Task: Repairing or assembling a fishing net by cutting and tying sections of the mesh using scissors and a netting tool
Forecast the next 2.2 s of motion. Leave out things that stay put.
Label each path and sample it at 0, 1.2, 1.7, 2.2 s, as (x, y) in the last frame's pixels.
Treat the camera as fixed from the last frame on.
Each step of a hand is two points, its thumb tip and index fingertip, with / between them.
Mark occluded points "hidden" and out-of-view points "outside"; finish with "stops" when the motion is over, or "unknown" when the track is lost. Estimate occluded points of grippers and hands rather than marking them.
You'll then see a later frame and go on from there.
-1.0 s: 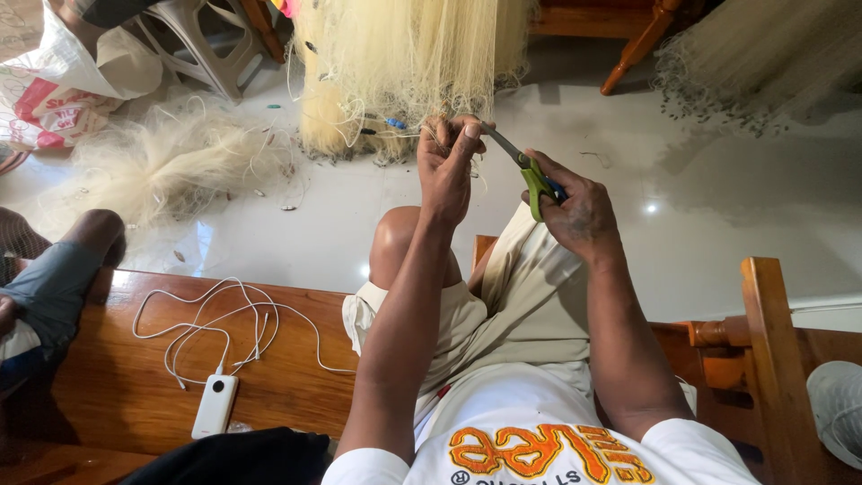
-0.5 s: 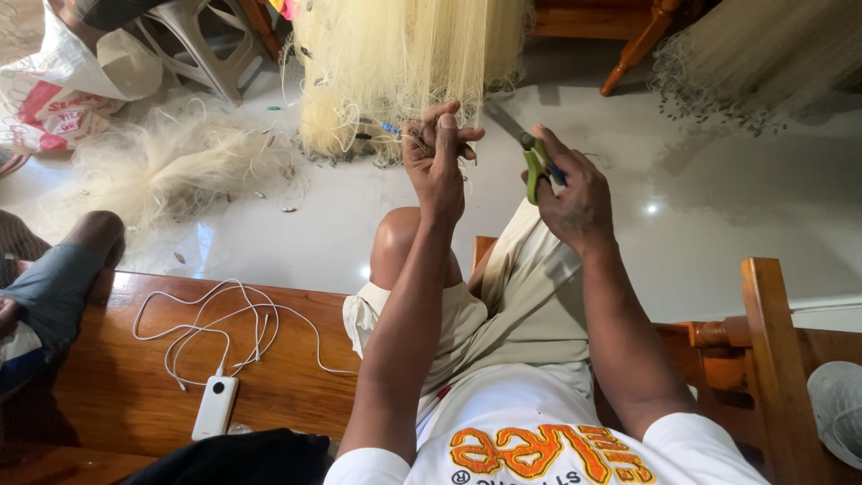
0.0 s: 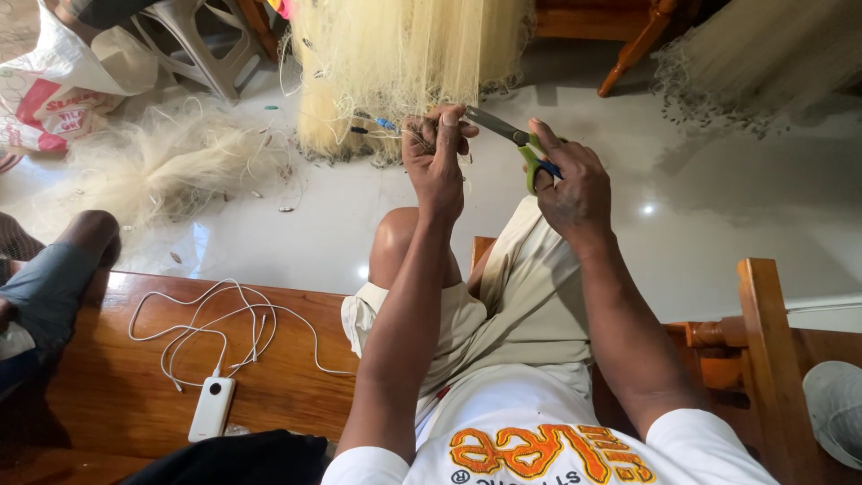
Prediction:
green and blue handled scissors: (525, 141) (527, 142) (525, 141) (542, 198)
left hand: (448, 115)/(449, 117) (454, 114)/(457, 114) (460, 114)/(469, 114) (429, 112)/(437, 120)
right hand: (533, 163)/(536, 120) (533, 161)/(537, 120) (530, 159)/(535, 119) (551, 218)/(548, 189)

